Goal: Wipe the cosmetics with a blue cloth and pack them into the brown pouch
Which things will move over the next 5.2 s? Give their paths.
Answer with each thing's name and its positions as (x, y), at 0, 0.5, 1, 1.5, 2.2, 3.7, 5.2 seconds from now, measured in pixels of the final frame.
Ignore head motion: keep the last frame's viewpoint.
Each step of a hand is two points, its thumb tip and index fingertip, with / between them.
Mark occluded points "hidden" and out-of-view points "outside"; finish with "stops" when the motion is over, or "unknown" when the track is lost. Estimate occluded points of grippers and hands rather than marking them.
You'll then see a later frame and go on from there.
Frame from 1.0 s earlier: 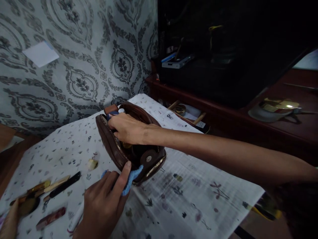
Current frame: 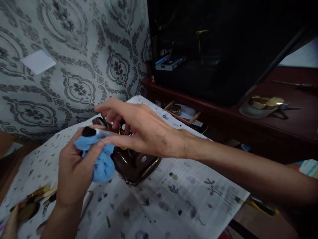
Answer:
blue cloth: (99, 158) (109, 160) (106, 169) (105, 171) (104, 174) (95, 202) (92, 216)
white tube with black cap: (103, 133) (121, 113) (110, 136) hidden hidden hidden hidden
left hand: (102, 136)/(101, 129) (117, 152)/(116, 143) (111, 165)/(114, 152) (110, 168)/(112, 153) (109, 169)/(111, 153) (96, 202)/(100, 189) (91, 214)/(98, 201)
right hand: (104, 139)/(97, 125) (128, 118)/(129, 116) (115, 139)/(114, 141) (120, 142)/(110, 136) (130, 113)/(126, 115) (109, 123)/(119, 125) (111, 125)/(121, 127)

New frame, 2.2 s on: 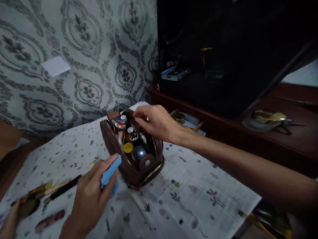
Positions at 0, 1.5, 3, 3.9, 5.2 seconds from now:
blue cloth: (111, 173) (97, 203) (93, 216) outside (92, 208)
slim white cosmetic stick: (80, 212) (80, 212) (80, 212) (80, 212) (89, 211)
left hand: (115, 169)/(118, 155) (98, 203)/(102, 190) (93, 214)/(99, 202) (37, 229)/(46, 226) (95, 211)/(93, 209)
right hand: (138, 118)/(133, 120) (117, 126)/(125, 129) (118, 128)/(127, 130) (93, 210)/(92, 209) (89, 207)/(96, 204)

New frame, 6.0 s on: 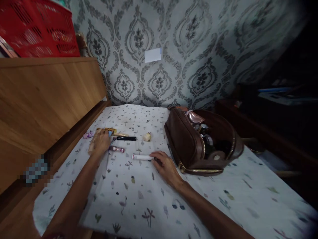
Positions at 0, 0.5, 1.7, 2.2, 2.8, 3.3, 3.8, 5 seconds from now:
blue cloth: (110, 133) (111, 132) (138, 161) (140, 167) (142, 170) (140, 167) (145, 173) (187, 167)
round black jar with gold lid: hidden hidden (145, 159) (151, 153) (150, 157) (150, 160) (151, 158) (174, 163)
left hand: (109, 135)/(109, 133) (111, 134)/(111, 129) (147, 150)/(146, 149) (150, 159)/(151, 150) (156, 165)/(155, 153) (150, 155)/(151, 152) (154, 163)/(152, 150) (201, 147)/(189, 156)
right hand: (153, 159)/(148, 157) (153, 159)/(149, 157) (150, 167)/(144, 157) (151, 159)/(154, 149) (157, 154)/(154, 163) (153, 165)/(147, 154) (153, 162)/(149, 153) (198, 170)/(196, 153)

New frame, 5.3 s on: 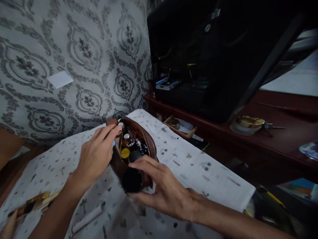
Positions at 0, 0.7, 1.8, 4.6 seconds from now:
blue cloth: (113, 143) (103, 159) stops
round black jar with gold lid: (132, 180) (131, 120) hidden hidden
brown leather pouch: (134, 149) (136, 159) (138, 159) (133, 156)
left hand: (108, 141)/(120, 128) (113, 134)/(125, 129) (105, 140)/(115, 135) (106, 139)/(117, 134)
right hand: (131, 191)/(127, 170) (129, 125)/(128, 117) (126, 132)/(121, 135) unknown

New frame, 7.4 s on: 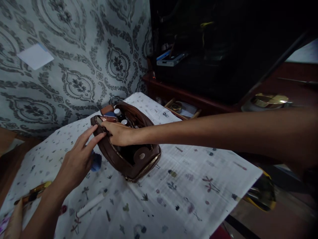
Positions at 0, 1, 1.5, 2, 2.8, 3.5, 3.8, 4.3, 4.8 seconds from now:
blue cloth: (96, 163) (85, 183) (84, 194) (87, 196) (90, 186) (110, 178) stops
left hand: (86, 152)/(104, 135) (77, 169)/(88, 156) (74, 180)/(84, 169) (78, 183)/(87, 172) (82, 173)/(90, 156) (102, 167)/(118, 152) (102, 167)/(118, 152) (104, 167)/(119, 150) (105, 168)/(118, 150)

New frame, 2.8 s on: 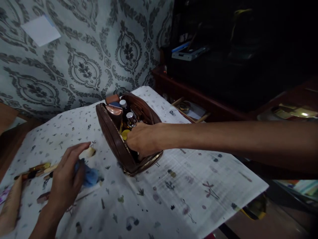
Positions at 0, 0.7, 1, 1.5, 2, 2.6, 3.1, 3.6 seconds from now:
blue cloth: (88, 175) (111, 170) (112, 169) (113, 170) (112, 171) (110, 174) (103, 174) (101, 192)
left hand: (82, 160)/(91, 145) (103, 158)/(122, 145) (103, 158)/(122, 144) (105, 158)/(123, 143) (105, 158)/(122, 143) (102, 158)/(120, 143) (94, 160)/(109, 142) (101, 185)/(105, 174)
right hand: (141, 157)/(137, 152) (132, 151)/(128, 139) (127, 151)/(124, 144) (130, 150)/(127, 147) (120, 150)/(121, 150) (136, 140)/(131, 138) (133, 144)/(130, 138) (121, 137)/(124, 135)

